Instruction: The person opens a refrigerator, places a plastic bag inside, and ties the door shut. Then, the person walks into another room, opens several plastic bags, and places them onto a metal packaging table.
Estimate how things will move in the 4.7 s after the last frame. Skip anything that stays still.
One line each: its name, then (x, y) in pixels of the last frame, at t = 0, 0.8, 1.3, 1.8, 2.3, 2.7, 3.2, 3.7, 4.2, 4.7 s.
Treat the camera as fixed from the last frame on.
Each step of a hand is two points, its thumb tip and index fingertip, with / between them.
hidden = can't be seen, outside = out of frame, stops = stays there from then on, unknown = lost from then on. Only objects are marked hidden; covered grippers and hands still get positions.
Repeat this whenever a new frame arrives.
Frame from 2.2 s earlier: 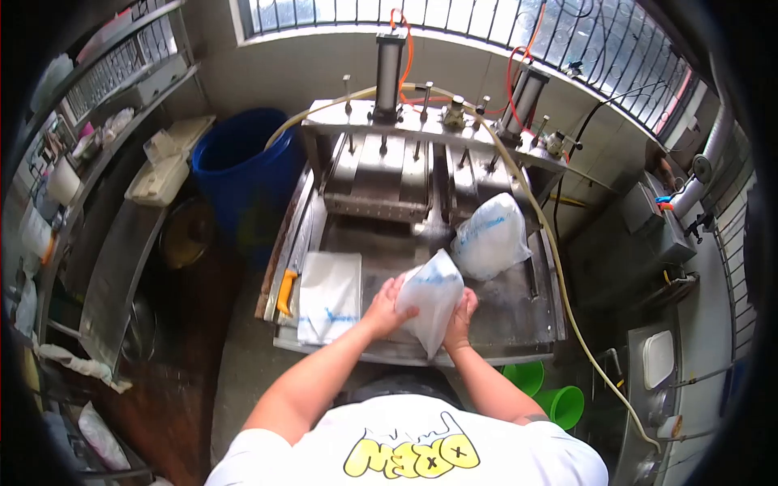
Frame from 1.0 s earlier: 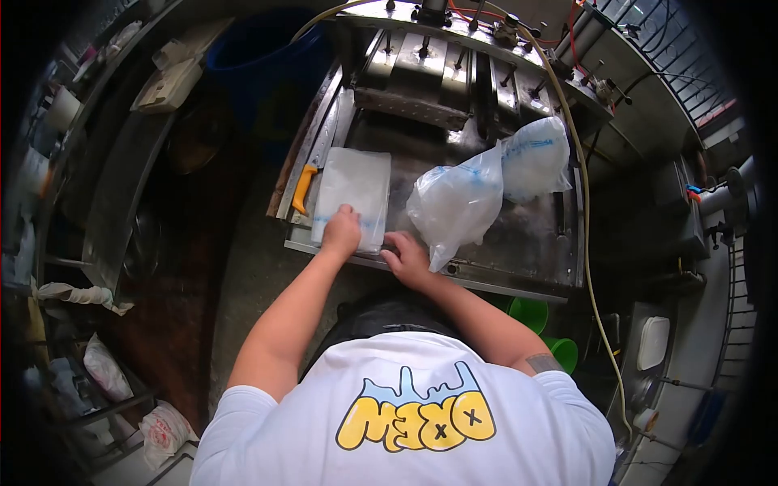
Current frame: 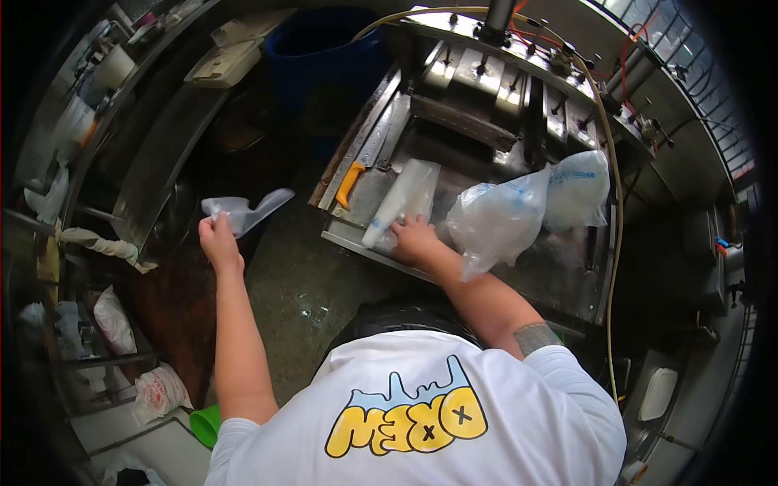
clear plastic bag: (247, 211) (355, 255) (376, 263) (352, 249) (348, 259) (359, 273) (388, 255) (414, 278) (511, 226) (515, 219)
left hand: (221, 209)/(222, 213) (334, 266)/(329, 263) (346, 257)/(378, 271) (288, 245)/(289, 250) (331, 250)/(328, 251) (336, 243)/(339, 255) (375, 278)/(370, 272) (370, 267)/(378, 272) (487, 186)/(477, 193) (469, 231)/(462, 190)
right hand: (396, 249)/(396, 224) (353, 249)/(343, 246) (403, 251)/(387, 241) (406, 244)/(423, 216) (354, 272)/(358, 261) (367, 262)/(374, 265) (398, 237)/(414, 240) (459, 255)/(450, 260) (529, 220)/(523, 224) (523, 257)/(542, 223)

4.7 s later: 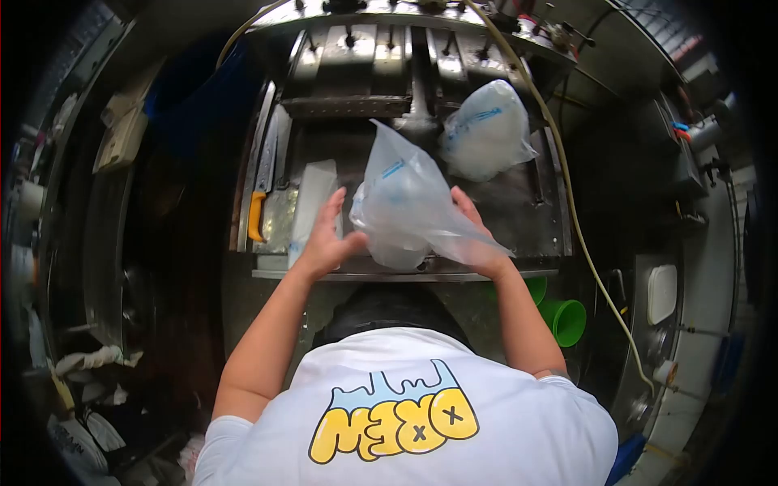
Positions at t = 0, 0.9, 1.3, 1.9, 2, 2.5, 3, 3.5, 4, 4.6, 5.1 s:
clear plastic bag: (413, 200) (374, 201) stops
clear plastic bag: hidden (315, 215) (312, 218) (251, 220) (231, 239) (252, 276) (285, 305) (307, 302) (322, 329) (397, 379) (377, 406)
left hand: (367, 232)/(347, 190) (311, 245)/(297, 229) (303, 242)/(295, 233) (221, 236)/(230, 238) (195, 241)/(204, 244) (265, 327)/(258, 317) (268, 305)/(299, 297) (257, 324)/(265, 322) (343, 331)/(337, 339) (403, 367)/(400, 372) (379, 408)/(377, 412)
right hand: (440, 235)/(453, 188) (381, 232)/(389, 195) (427, 266)/(441, 247) (367, 293)/(371, 284) (352, 294)/(357, 285) (254, 282)/(255, 283) (265, 324)/(256, 317) (365, 306)/(361, 306) (421, 339)/(426, 322) (434, 370)/(430, 360) (389, 407)/(393, 402)

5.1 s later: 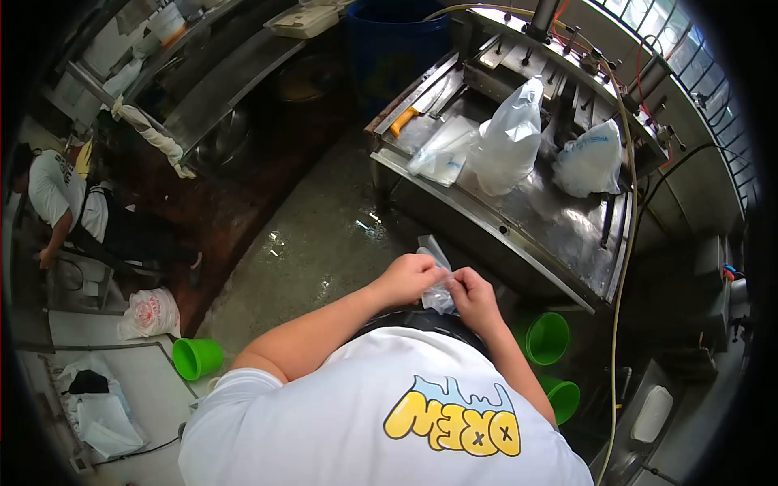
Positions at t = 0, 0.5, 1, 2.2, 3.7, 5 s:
clear plastic bag: (435, 276) (373, 288) (346, 269) (358, 300) (512, 182) (525, 100)
left hand: (443, 271)/(434, 279) (378, 283)/(375, 287) (363, 270)/(358, 274) (333, 233)/(337, 242) (498, 164)/(503, 161) (506, 78)/(510, 89)
right hand: (449, 280)/(452, 281) (382, 300)/(390, 296) (372, 289)/(381, 264) (374, 275)/(386, 284) (519, 182)/(519, 172) (557, 95)/(551, 97)

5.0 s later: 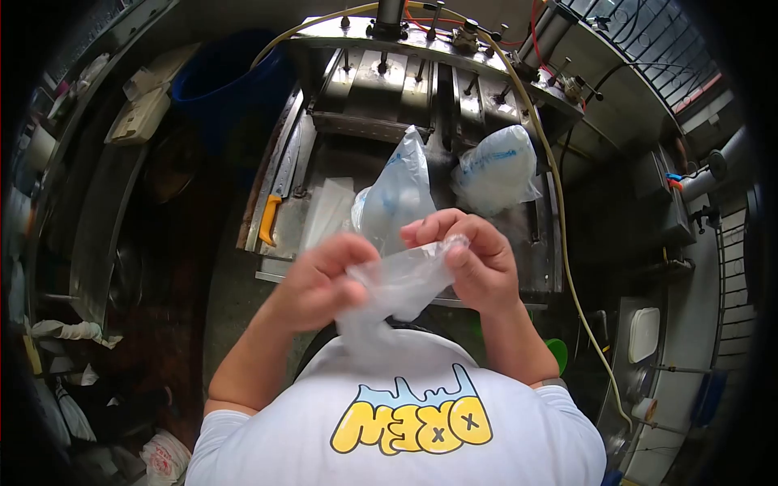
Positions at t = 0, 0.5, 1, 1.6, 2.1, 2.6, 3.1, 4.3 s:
filled plastic bag bundle with blue print: (395, 204) (395, 204) (395, 204) (395, 204) (395, 204) (395, 204) (395, 204) (426, 225)
clear plastic bag: (391, 292) (400, 275) (367, 264) (385, 299) (389, 329) (423, 232) (411, 233) (433, 217)
left hand: (350, 262)/(364, 262) (376, 256)/(376, 244) (314, 205)/(315, 212) (328, 242)/(335, 217) (324, 246)/(339, 252) (374, 179)/(366, 191) (351, 211)/(355, 216) (383, 238)/(369, 208)
right hand: (443, 250)/(434, 246) (439, 227)/(429, 226) (412, 241)/(422, 211) (414, 265)/(397, 251) (465, 286)/(447, 280) (438, 201)/(433, 208) (439, 214)/(432, 212) (427, 237)/(438, 220)

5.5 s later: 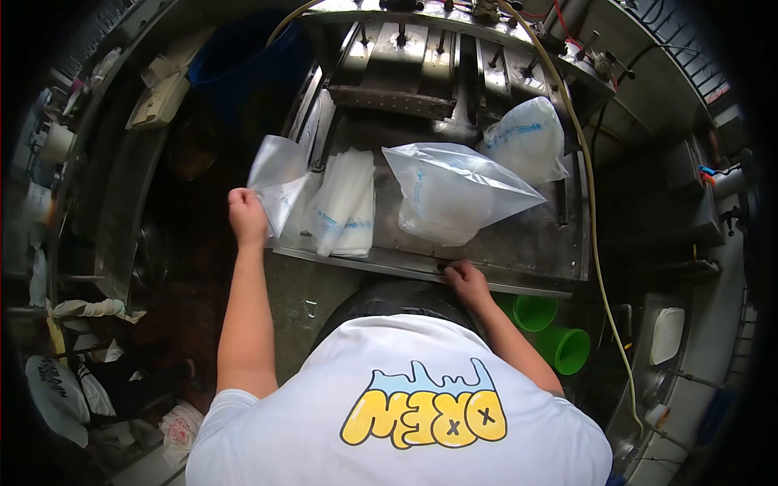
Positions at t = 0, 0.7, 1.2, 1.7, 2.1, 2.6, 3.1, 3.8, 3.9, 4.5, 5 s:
filled plastic bag bundle with blue print: (447, 200) (447, 200) (447, 200) (447, 200) (447, 200) (447, 200) (447, 200) (447, 200) (447, 200) (471, 195) (460, 195)
clear plastic bag: (278, 180) (342, 273) (339, 319) (309, 328) (312, 368) (306, 373) (454, 384) (490, 231) (464, 198) (477, 187) (464, 187)
left hand: (252, 186)/(252, 190) (351, 297)/(347, 294) (302, 320)/(321, 304) (275, 326)/(279, 333) (304, 346)/(310, 349) (323, 385)/(313, 368) (393, 328)/(413, 330) (451, 125)/(453, 140) (421, 143)/(422, 152) (451, 235)/(427, 164) (459, 234)/(419, 170)
right hand: (450, 266)/(454, 260) (343, 255)/(328, 256) (348, 275)/(331, 267) (362, 306)/(370, 284) (334, 351)/(341, 345) (345, 343)/(352, 345) (465, 351)/(461, 348) (545, 184)/(538, 179) (498, 174)/(496, 172) (467, 237)/(495, 180) (448, 225)/(473, 184)

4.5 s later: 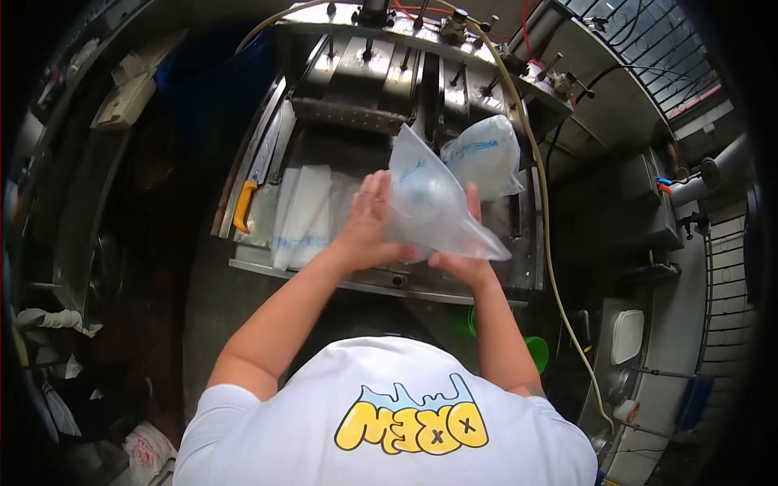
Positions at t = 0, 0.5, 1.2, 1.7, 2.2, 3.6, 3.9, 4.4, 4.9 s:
filled plastic bag bundle with blue print: (484, 157) (484, 157) (484, 157) (484, 157) (484, 157) (484, 157) (484, 157) (484, 169) (497, 243)
clear plastic bag: hidden (307, 221) (310, 219) (307, 221) (331, 268) (406, 307) (316, 270) (411, 313) (395, 319)
left hand: (408, 248)/(386, 178) (415, 247)/(378, 184) (292, 233)/(288, 232) (321, 254)/(321, 249) (286, 269)/(304, 267) (376, 318)/(366, 317) (258, 252)/(266, 260) (381, 319)/(372, 322) (370, 319)/(363, 327)
right hand: (424, 249)/(452, 195) (404, 238)/(429, 198) (443, 275)/(453, 263) (363, 259)/(351, 259) (359, 251)/(346, 244) (409, 274)/(410, 283) (466, 236)/(464, 238) (482, 134)/(496, 119) (517, 221)/(533, 207)

